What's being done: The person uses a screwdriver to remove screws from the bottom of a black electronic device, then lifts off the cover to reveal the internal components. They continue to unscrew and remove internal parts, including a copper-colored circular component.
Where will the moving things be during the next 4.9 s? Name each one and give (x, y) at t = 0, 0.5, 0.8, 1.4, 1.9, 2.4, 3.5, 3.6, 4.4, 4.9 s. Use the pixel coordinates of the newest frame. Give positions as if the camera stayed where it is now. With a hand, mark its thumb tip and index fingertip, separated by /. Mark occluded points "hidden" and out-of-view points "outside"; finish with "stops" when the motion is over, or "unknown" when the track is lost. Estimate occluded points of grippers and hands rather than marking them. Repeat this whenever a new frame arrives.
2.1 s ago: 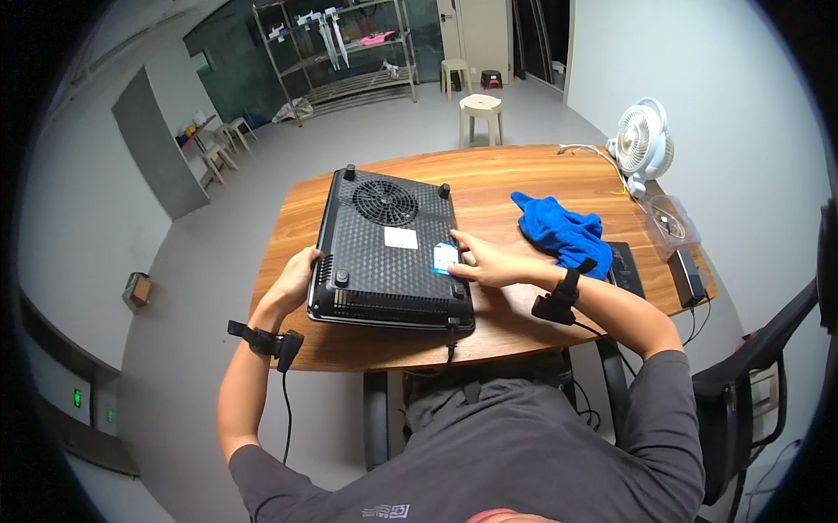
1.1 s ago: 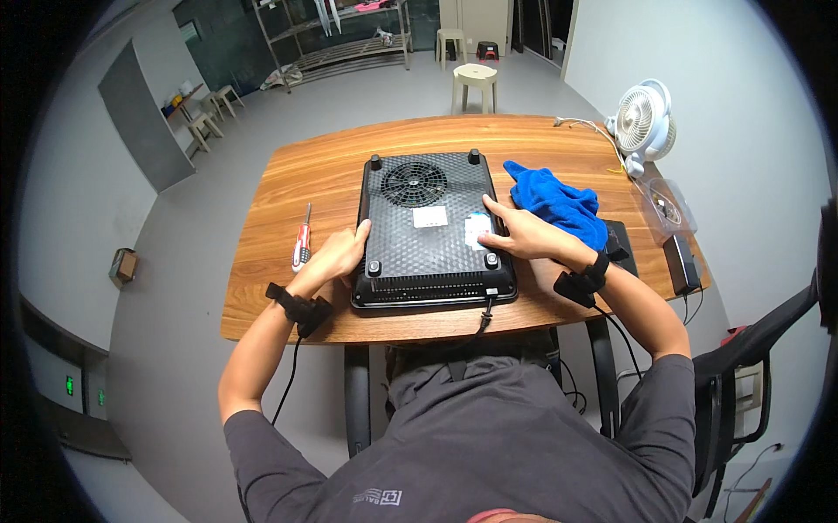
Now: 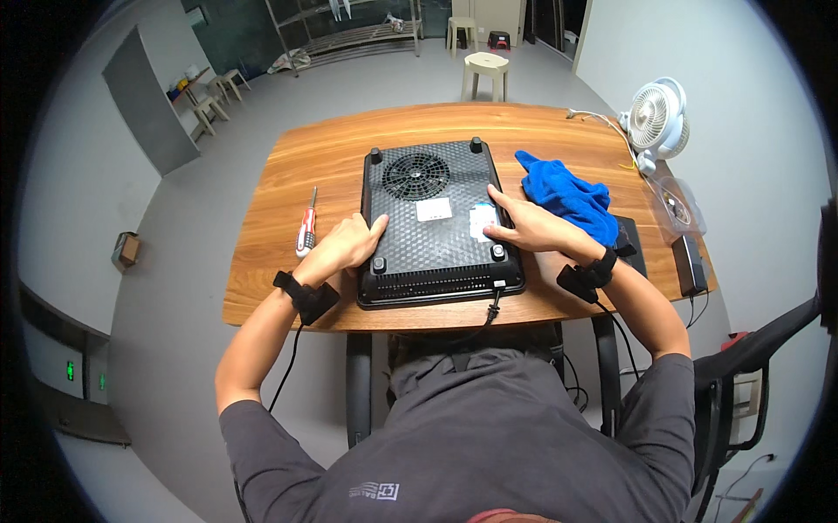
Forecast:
red and white screwdriver: (308, 226) (308, 226) (309, 226) (449, 174) (552, 194) (541, 236) stops
left hand: (378, 224)/(370, 224) (318, 206)/(295, 207) (314, 220)/(298, 216) (422, 149)/(438, 166) (495, 232)/(500, 210) (529, 270)/(528, 260) (525, 266)/(516, 248) (525, 267)/(516, 248) (531, 268)/(524, 249) (527, 266)/(523, 245)
right hand: (485, 232)/(494, 188) (484, 232)/(491, 187) (484, 231)/(491, 186) (467, 227)/(456, 149) (532, 167)/(546, 168) (527, 237)/(545, 224) (519, 240)/(534, 212) (517, 242)/(534, 215) (524, 244)/(539, 218) (527, 242)/(535, 215)

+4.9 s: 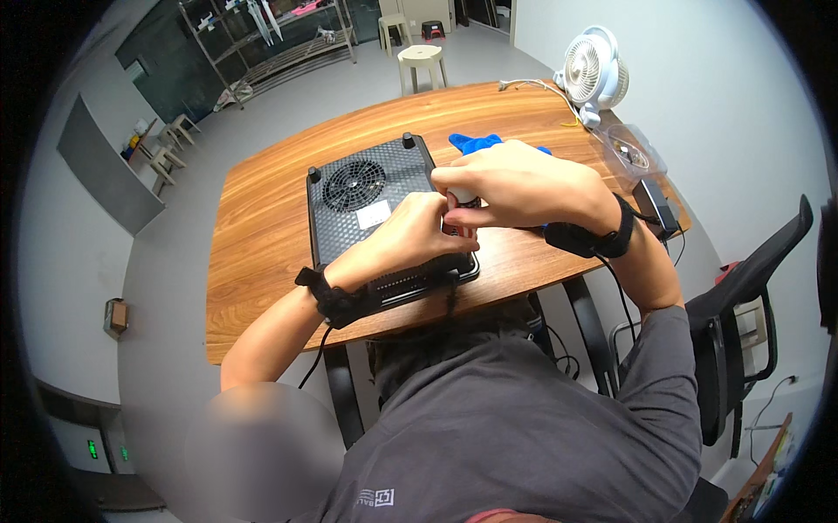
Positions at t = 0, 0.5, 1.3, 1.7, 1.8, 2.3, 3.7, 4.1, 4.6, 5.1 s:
right hand: (457, 223)/(461, 194) (457, 217)/(461, 187) (468, 219)/(466, 186) (469, 220)/(466, 186) (468, 219)/(468, 184) (459, 220)/(466, 183) (470, 220)/(468, 184) (466, 219)/(471, 182) (465, 216)/(467, 178) (468, 223)/(464, 180)

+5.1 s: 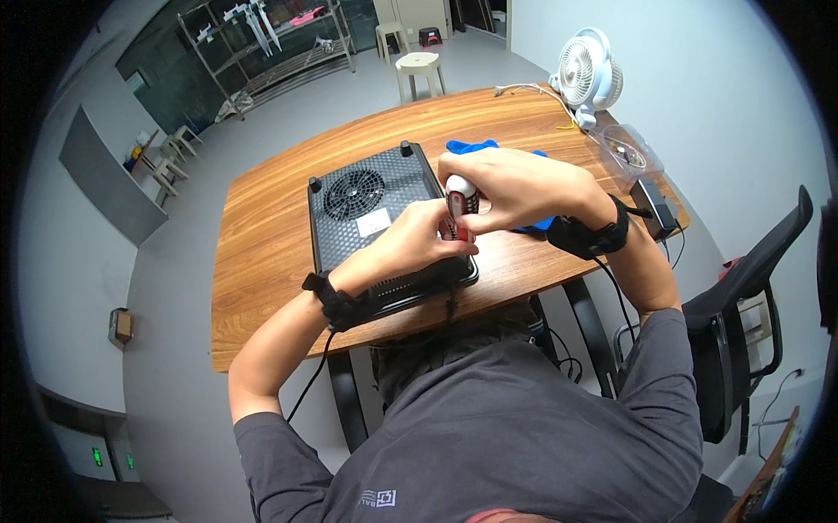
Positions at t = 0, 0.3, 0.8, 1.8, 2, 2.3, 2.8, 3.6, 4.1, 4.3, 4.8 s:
red and white screwdriver: (461, 213) (463, 213) (459, 212) (464, 208) (462, 197) (438, 172) (347, 192) (292, 271) (299, 263) (304, 269) (302, 281)
small screw: hidden hidden hidden hidden hidden (431, 239) hidden hidden (286, 281) hidden hidden
left hand: (471, 249)/(462, 233) (470, 249)/(464, 234) (474, 251)/(464, 229) (467, 246)/(468, 226) (446, 252)/(454, 230) (430, 249)/(438, 231) (318, 255)/(315, 253) (292, 282)/(291, 273) (287, 264)/(290, 260) (305, 286)/(310, 275) (319, 303)/(318, 291)
right hand: (462, 228)/(458, 186) (460, 232)/(459, 186) (458, 223)/(454, 184) (456, 207)/(456, 168) (452, 189)/(455, 149) (431, 162)/(434, 123) (340, 182)/(345, 143) (282, 280)/(281, 245) (288, 275)/(286, 237) (288, 282)/(284, 245) (290, 291)/(286, 256)

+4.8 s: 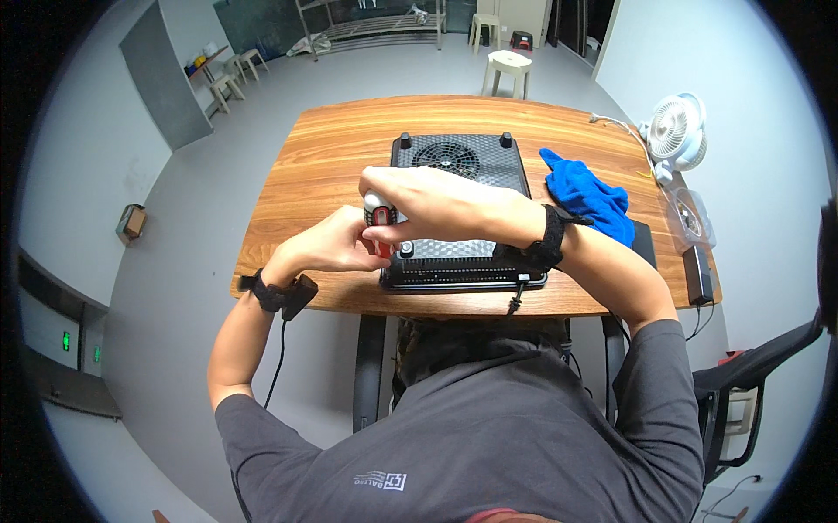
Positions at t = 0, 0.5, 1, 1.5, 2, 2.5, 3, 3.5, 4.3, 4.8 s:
red and white screwdriver: (381, 231) (380, 235) (376, 229) (372, 235) (371, 234) (376, 231) (371, 232) (370, 232) (369, 228) (362, 226)
left hand: (387, 260)/(387, 247) (388, 266)/(382, 247) (383, 259)/(382, 236) (379, 258)/(376, 232) (376, 259)/(374, 233) (374, 262)/(373, 237) (376, 259)/(375, 235) (372, 261)/(373, 230) (374, 262)/(377, 232) (376, 265)/(378, 225)
right hand: (372, 237)/(378, 199) (360, 230)/(386, 198) (365, 235)/(367, 206) (371, 240)/(360, 212) (370, 240)/(360, 213) (374, 237)/(364, 208) (368, 237)/(355, 209) (370, 237)/(360, 210) (370, 234)/(366, 199) (363, 235)/(363, 195)

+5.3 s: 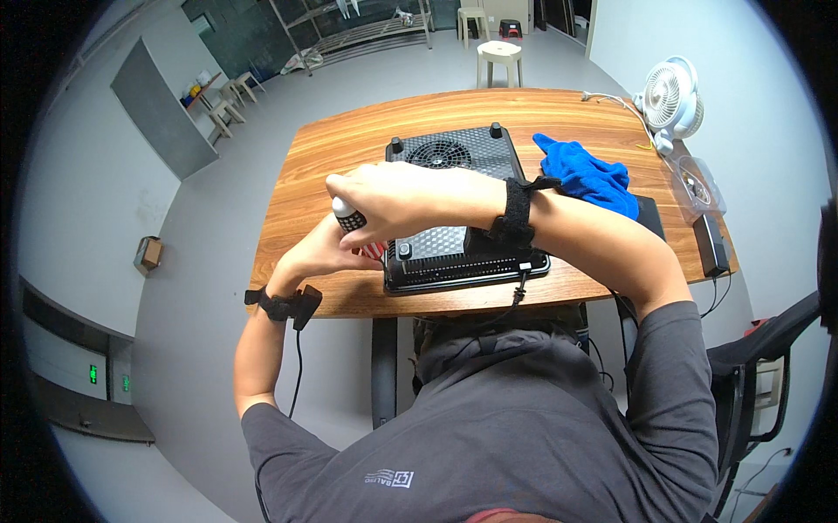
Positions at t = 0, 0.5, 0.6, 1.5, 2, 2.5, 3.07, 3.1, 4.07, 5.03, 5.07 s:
red and white screwdriver: (360, 231) (362, 235) (362, 235) (363, 237) (362, 234) (353, 199) (400, 137) (402, 139) (520, 73) stops
small screw: hidden hidden hidden hidden hidden (369, 250) (346, 233) (346, 233) (346, 233) hidden hidden
left hand: (378, 270)/(378, 235) (385, 284)/(385, 269) (386, 284)/(383, 269) (383, 285)/(379, 268) (383, 283)/(381, 266) (365, 252)/(370, 248) (344, 233)/(337, 232) (344, 233)/(338, 233) (398, 202)/(403, 176) (472, 250)/(492, 187) (470, 248)/(491, 188)
right hand: (359, 241)/(347, 198) (355, 245)/(341, 204) (353, 247)/(344, 203) (349, 248)/(348, 204) (349, 237)/(348, 205) (338, 201)/(346, 172) (380, 131)/(400, 114) (383, 131)/(403, 115) (512, 51)/(530, 51) (506, 60)/(523, 59) (504, 61)/(521, 58)

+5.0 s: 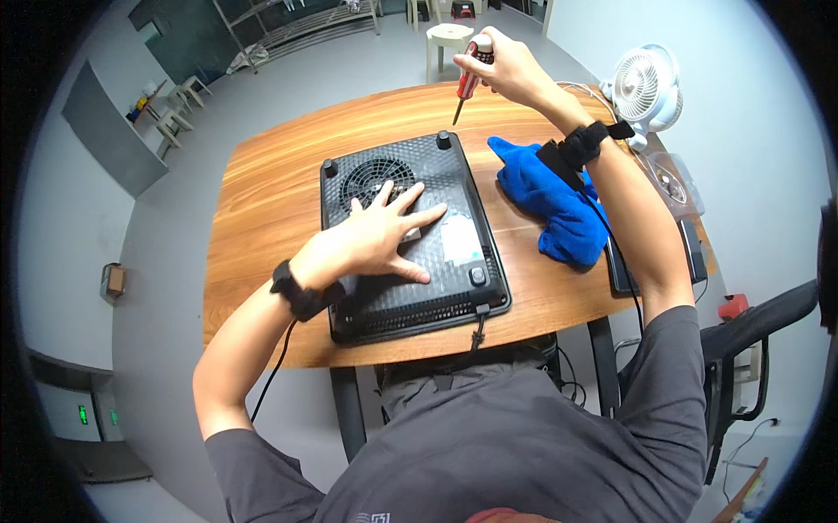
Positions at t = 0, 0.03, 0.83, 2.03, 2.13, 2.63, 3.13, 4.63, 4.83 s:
black induction cooker: (410, 239) (409, 238) (404, 206) (410, 217) stops
red and white screwdriver: (469, 77) (468, 78) (456, 75) (450, 81) (444, 84) (440, 94) (434, 97) (429, 93) (434, 89)
left hand: (423, 287)/(442, 209) (421, 285)/(441, 211) (408, 200)/(423, 154) (408, 201)/(424, 158) (409, 194)/(423, 154) (441, 117)/(437, 108) (437, 119)/(431, 115) (444, 119)/(433, 109) (451, 116)/(442, 105)
right hand: (454, 58)/(475, 54) (452, 59)/(473, 54) (442, 73)/(456, 68) (435, 89)/(447, 74) (435, 93)/(445, 77) (434, 94)/(442, 74) (429, 92)/(432, 70) stops

